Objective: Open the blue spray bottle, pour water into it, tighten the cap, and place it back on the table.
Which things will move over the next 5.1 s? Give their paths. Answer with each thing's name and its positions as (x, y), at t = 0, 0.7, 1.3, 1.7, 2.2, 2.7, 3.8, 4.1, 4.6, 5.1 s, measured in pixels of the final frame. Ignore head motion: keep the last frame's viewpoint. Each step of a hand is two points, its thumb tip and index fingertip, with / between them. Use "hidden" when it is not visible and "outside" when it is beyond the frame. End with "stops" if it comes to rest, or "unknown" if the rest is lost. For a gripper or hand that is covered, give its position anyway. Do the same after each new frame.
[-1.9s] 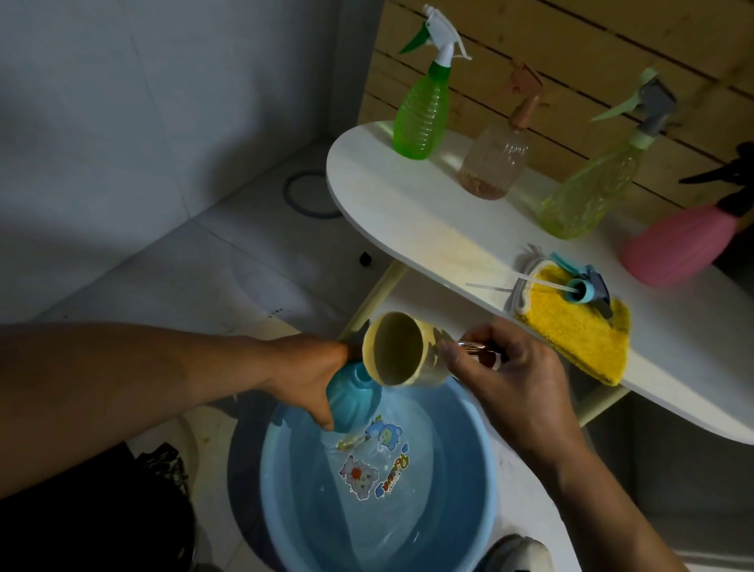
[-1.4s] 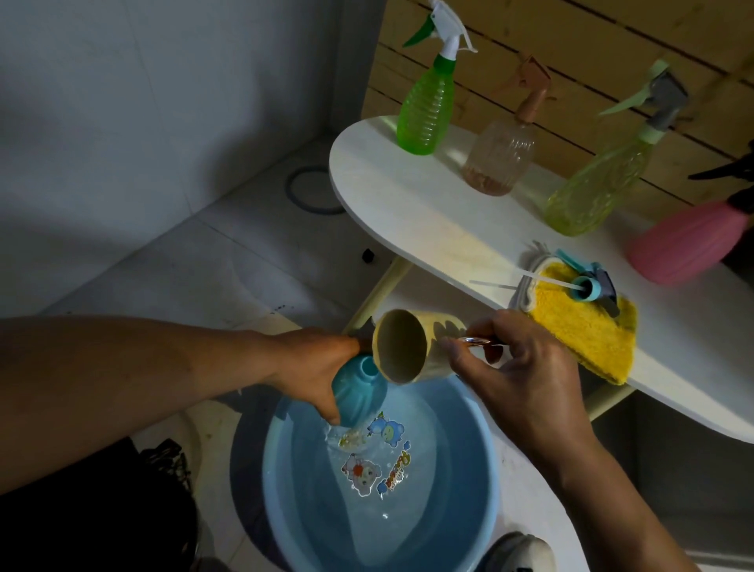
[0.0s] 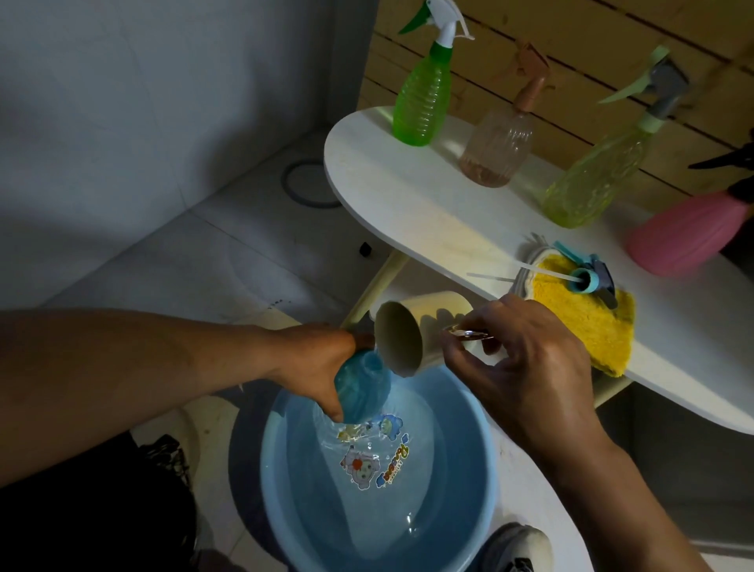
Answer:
blue spray bottle body: (362, 386) (371, 383) (378, 384) (388, 389) (387, 376) (384, 367) (407, 352) (408, 354) (397, 351) (401, 350)
grey and blue spray head: (595, 278) (595, 278) (595, 278) (595, 278) (595, 278) (595, 278) (585, 268) (597, 263) (585, 191) (497, 188)
cream mug with gold ring handle: (421, 333) (461, 335) (479, 318) (492, 242) (404, 136) (368, 148) stops
left hand: (348, 419)/(379, 356) (354, 418)/(390, 357) (361, 418)/(399, 357) (365, 422)/(408, 363) (366, 408)/(408, 344) (360, 399)/(402, 335) (391, 388)/(425, 320) (394, 388)/(426, 320) (387, 387)/(416, 319) (392, 389)/(421, 322)
right hand: (448, 336)/(462, 335) (476, 335)/(495, 352) (486, 369)/(493, 380) (562, 225)/(567, 255) (459, 143)/(451, 166) (416, 148)/(412, 171) (577, 254)/(604, 300) (564, 259)/(606, 289) (548, 219)/(562, 217) (463, 234)/(498, 197)

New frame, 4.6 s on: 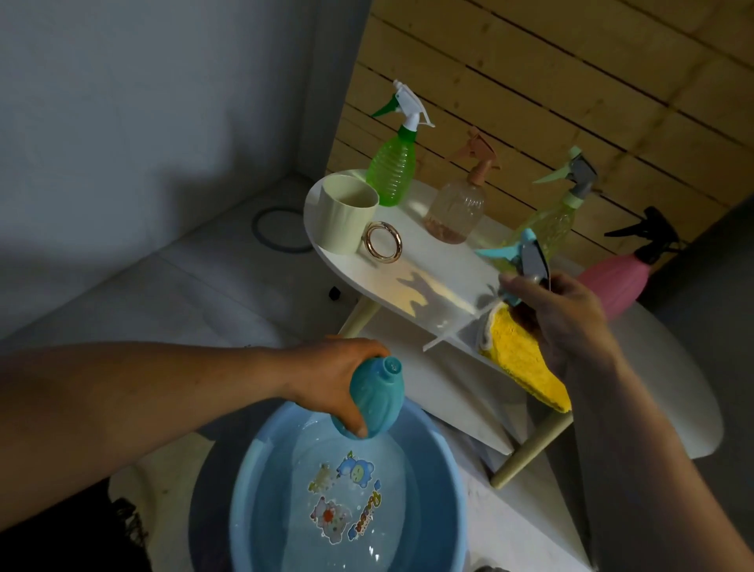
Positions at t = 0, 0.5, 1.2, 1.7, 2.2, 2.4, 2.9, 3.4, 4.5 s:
blue spray bottle body: (375, 396) (378, 395) (386, 397) (437, 362) (472, 286) stops
grey and blue spray head: (528, 259) (463, 263) (406, 342) (472, 292) (524, 216) (520, 216) (525, 215) (523, 213) (521, 210)
left hand: (367, 432)/(391, 365) (371, 434)/(396, 368) (382, 428)/(399, 380) (439, 392)/(452, 331) (477, 313)/(488, 248) (480, 316)/(484, 256) (481, 321)/(483, 251) (481, 323)/(486, 252) (484, 327)/(475, 249)
right hand: (500, 279)/(512, 277) (435, 295)/(462, 265) (393, 377)/(404, 341) (456, 330)/(473, 280) (495, 250)/(524, 210) (491, 249)/(525, 210) (496, 243)/(545, 208) (492, 243)/(550, 204) (486, 237)/(549, 207)

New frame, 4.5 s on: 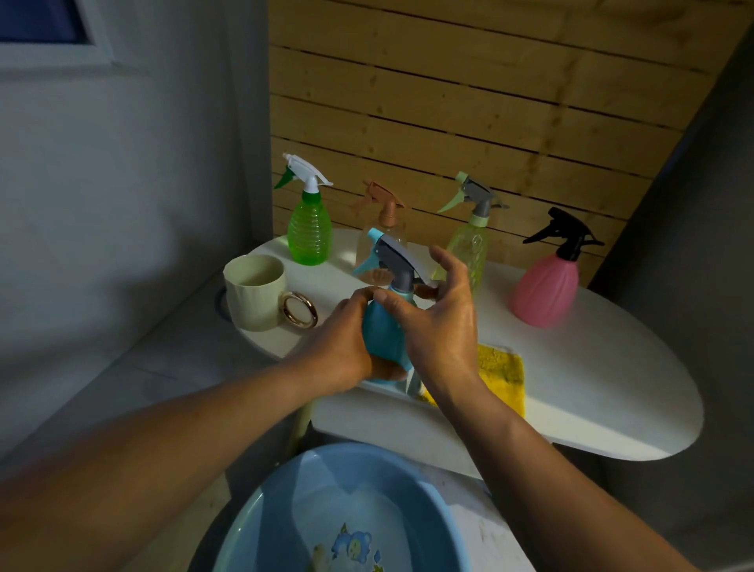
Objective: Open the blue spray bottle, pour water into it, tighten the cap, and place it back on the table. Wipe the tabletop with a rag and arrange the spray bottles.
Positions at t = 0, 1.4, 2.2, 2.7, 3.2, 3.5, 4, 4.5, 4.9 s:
blue spray bottle body: (386, 336) (383, 336) (389, 328) (392, 307) (549, 281) (606, 294) (597, 328) (601, 325) (604, 323)
grey and blue spray head: (394, 258) (390, 254) (389, 250) (406, 229) (625, 179) (702, 197) (672, 253) (678, 253) (682, 251)
left hand: (409, 373)/(386, 295) (398, 365)/(388, 293) (407, 360)/(372, 279) (394, 304)/(387, 267) (608, 288)/(585, 228) (635, 318)/(615, 267) (596, 351)/(617, 323) (601, 348)/(630, 320) (601, 346)/(625, 320)
right hand: (376, 288)/(433, 243) (374, 283)/(428, 236) (374, 278)/(435, 234) (388, 257)/(442, 219) (595, 211)/(611, 215) (657, 222)/(664, 239) (645, 273)/(650, 285) (654, 273)/(656, 279) (655, 276)/(664, 274)

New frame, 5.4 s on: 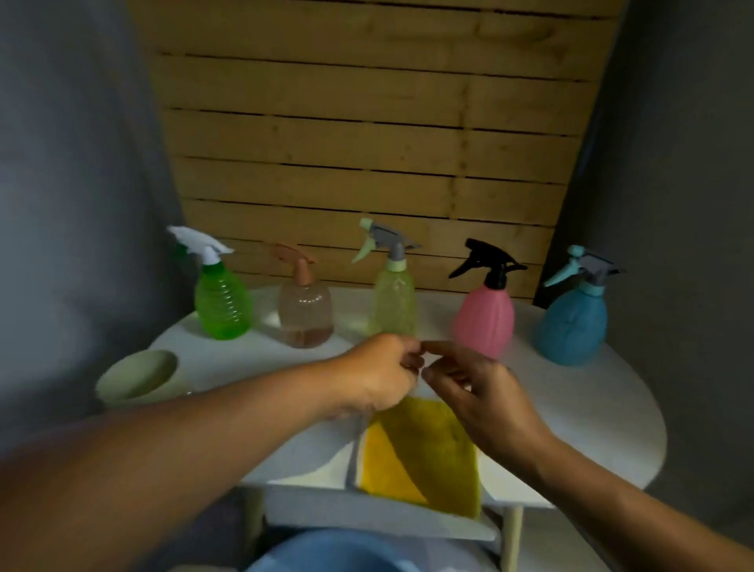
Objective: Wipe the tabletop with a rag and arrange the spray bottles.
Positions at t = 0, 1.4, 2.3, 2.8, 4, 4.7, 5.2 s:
cream mug with gold ring handle: (141, 384) (119, 327) (127, 395) (143, 403) (128, 396) stops
yellow rag: (418, 455) (279, 423) (267, 410) (278, 411) (234, 381) (220, 354) (220, 350)
green spray bottle with white head: (222, 301) (222, 301) (222, 301) (222, 301) (215, 303) (207, 266) (202, 279)
left hand: (402, 377)/(421, 363) (108, 353)/(161, 280) (111, 420)/(173, 339) (135, 432)/(186, 347) (201, 270)/(213, 245) (195, 220)/(203, 213) (193, 232)/(201, 225)
right hand: (421, 371)/(411, 353) (225, 414)/(256, 369) (222, 410)/(234, 368) (238, 425)/(248, 391) (209, 390)/(209, 364) (203, 347)/(203, 341) (195, 359)/(205, 326)

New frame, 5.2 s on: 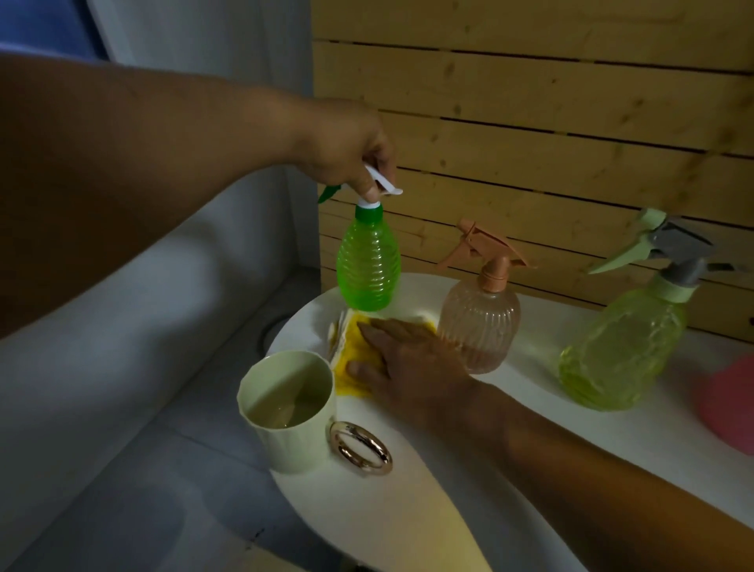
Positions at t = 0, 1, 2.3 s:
yellow rag: (377, 353) (418, 406) (475, 442)
green spray bottle with white head: (368, 259) (376, 291) (376, 291)
clear peach spray bottle: (479, 326) (479, 326) (477, 302)
left hand: (375, 199)/(386, 190) (411, 236)/(441, 163) (502, 234)/(506, 227)
right hand: (354, 362)/(361, 318) (436, 407)/(436, 384) (468, 470)/(447, 407)

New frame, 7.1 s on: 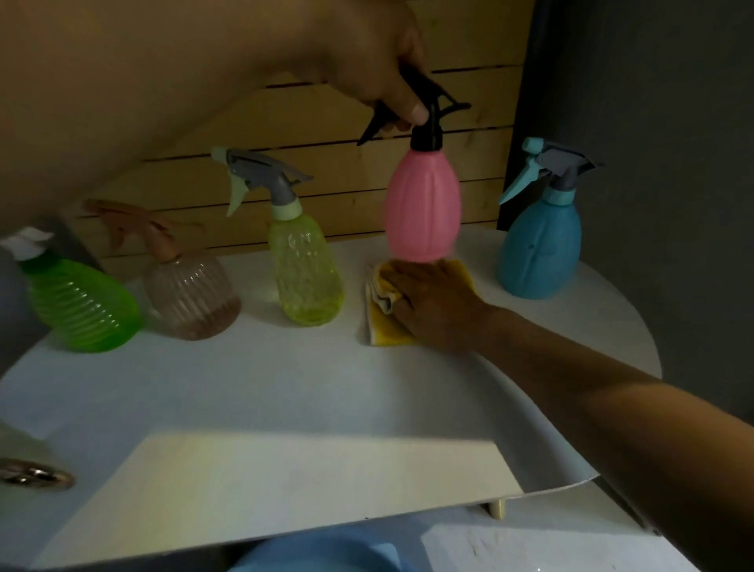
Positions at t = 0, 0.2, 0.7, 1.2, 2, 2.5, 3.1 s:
blue spray bottle body: (540, 248) (540, 248) (540, 248) (540, 248) (538, 225) (547, 213) (533, 250)
grey and blue spray head: (556, 164) (556, 164) (556, 164) (556, 164) (566, 134) (577, 123) (546, 166)
yellow rag: hidden hidden (455, 401) (468, 398) (543, 338) (552, 339) (584, 391)

